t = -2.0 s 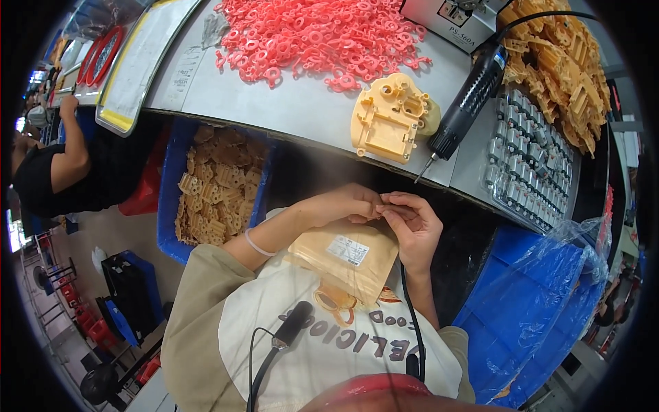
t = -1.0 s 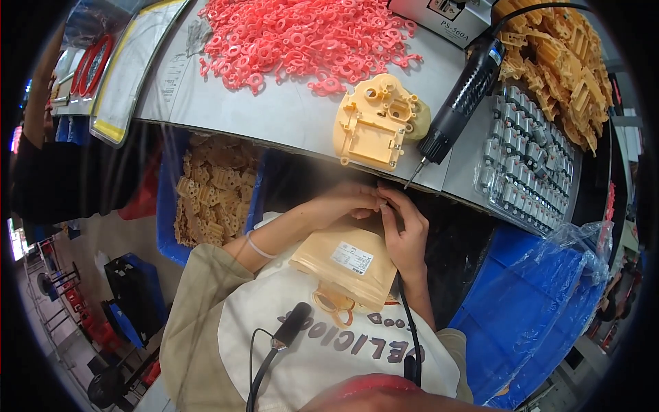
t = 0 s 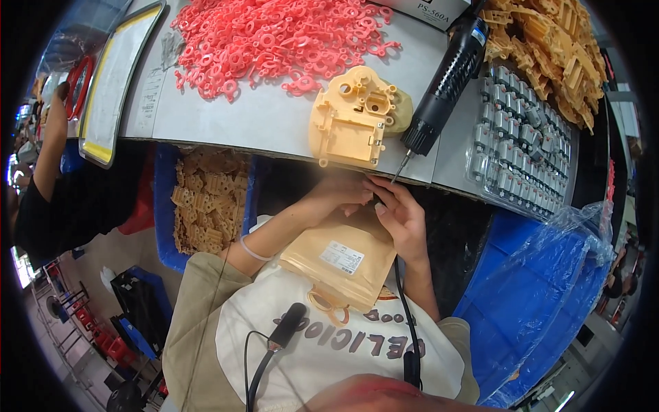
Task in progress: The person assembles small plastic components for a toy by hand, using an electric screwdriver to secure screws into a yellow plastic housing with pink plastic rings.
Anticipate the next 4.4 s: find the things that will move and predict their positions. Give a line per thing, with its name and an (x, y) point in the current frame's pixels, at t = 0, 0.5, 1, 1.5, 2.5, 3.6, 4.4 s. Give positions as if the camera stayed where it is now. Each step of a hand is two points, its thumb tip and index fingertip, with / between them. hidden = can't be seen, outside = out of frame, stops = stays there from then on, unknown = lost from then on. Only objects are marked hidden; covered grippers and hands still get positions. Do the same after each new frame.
brown paper snack pouch: (339, 257) (339, 256) (340, 255) (338, 255) (342, 271) (350, 260) (354, 268)
left hand: (367, 192)/(367, 195) (366, 201)/(371, 200) (369, 196)/(370, 201) (372, 201)/(373, 200) (382, 236)/(366, 215) (346, 196)/(346, 195) (385, 222)/(384, 213)
right hand: (377, 210)/(376, 182) (374, 202)/(371, 189) (372, 201)/(369, 192) (371, 201)/(373, 195) (392, 222)/(389, 212) (416, 223)/(416, 215) (397, 219)/(399, 208)

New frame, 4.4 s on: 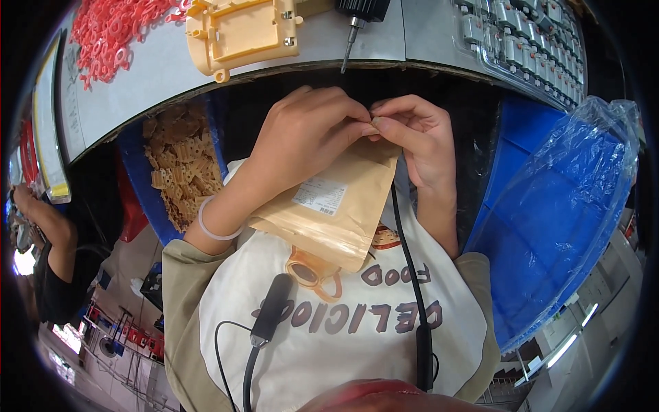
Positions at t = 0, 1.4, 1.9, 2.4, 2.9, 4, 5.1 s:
brown paper snack pouch: (335, 201) (352, 192) (347, 200) (343, 86) stops
small brown snack piece: hidden hidden hidden (435, 153) (477, 148) hidden hidden
yellow plastic housing: (244, 26) hidden hidden (250, 38) (252, 26) (253, 33) (272, 54)
left hand: (363, 131)/(358, 118) (376, 147)/(360, 138) (374, 159)/(358, 144) (248, 45)/(223, 10) (219, 11)/outside (295, 58)/outside (297, 96)/outside
right hand: (378, 123)/(376, 108) (395, 141)/(386, 128) (385, 146)/(384, 134) (439, 158)/(445, 130) (474, 165)/(511, 129) outside (548, 6)/(558, 9)

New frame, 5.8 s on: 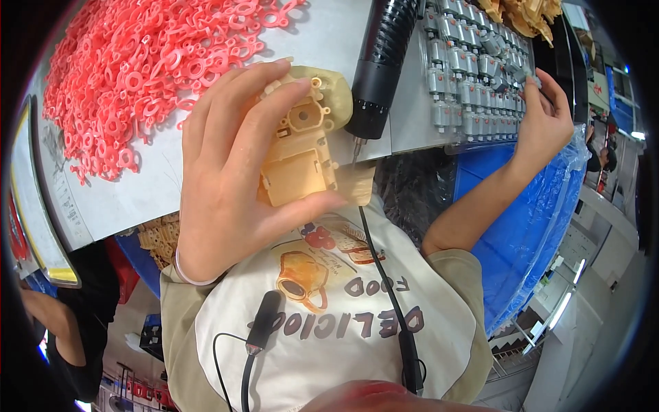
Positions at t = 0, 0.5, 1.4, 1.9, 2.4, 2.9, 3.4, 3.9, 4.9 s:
small silver motor: (531, 82) (529, 76) (324, 107) (305, 118) (318, 117) (310, 118) (315, 118) (321, 115) (316, 121)
pink plastic ring: hidden hidden hidden hidden hidden (305, 58) (313, 117) (313, 116) (310, 124)
left hand: (325, 198)/(302, 85) (332, 199)/(310, 91) (326, 194)/(282, 64) (324, 191)/(287, 72) (330, 193)/(296, 81) (321, 191)/(273, 71) (317, 185)/(278, 67) (318, 187)/(283, 68) (328, 207)/(278, 68)
right hand: (531, 79)/(537, 72) (538, 78)/(540, 66) (339, 126)/(324, 79) (331, 125)/(308, 114) (257, 2)/outside (340, 56)/(307, 31) (331, 128)/(320, 100) (321, 125)/(311, 94) (317, 148)/(324, 108)

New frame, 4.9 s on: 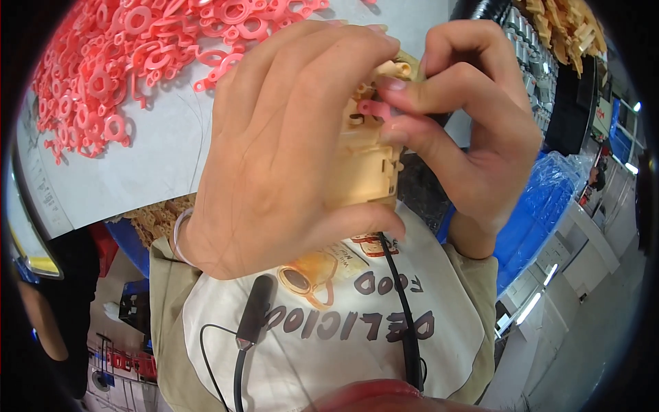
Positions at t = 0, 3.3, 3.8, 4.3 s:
yellow plastic housing: (369, 144) (382, 178) (373, 202) (372, 144)
pink plastic ring: (383, 110) (399, 114) stops
black electric screwdriver: (482, 10) hidden hidden (586, 163)
left hand: (375, 202)/(380, 37) (380, 131)/(399, 96) (363, 123)/(392, 92) (366, 125)/(402, 92)

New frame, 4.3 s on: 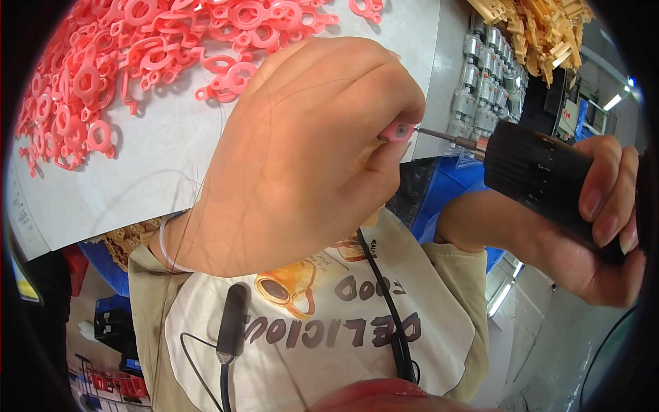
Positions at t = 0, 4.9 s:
left hand: (360, 141)/(400, 113) (383, 138)/(399, 113)

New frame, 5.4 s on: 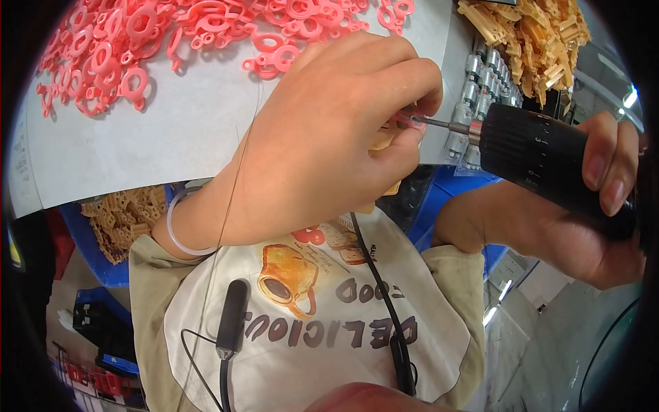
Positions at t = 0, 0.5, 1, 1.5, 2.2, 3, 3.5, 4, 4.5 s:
yellow plastic housing: (385, 140) (390, 141) hidden hidden (386, 159) (380, 85) hidden hidden hidden
black electric screwdriver: hidden (513, 128) (524, 157) (542, 178) (559, 184) (562, 209) (551, 187) (495, 89) (471, 67)
left hand: (396, 128)/(413, 108) (394, 128)/(416, 105) (395, 120)/(411, 108) (401, 119)/(411, 108) (406, 117)/(409, 94) (362, 168)/(390, 122) unknown

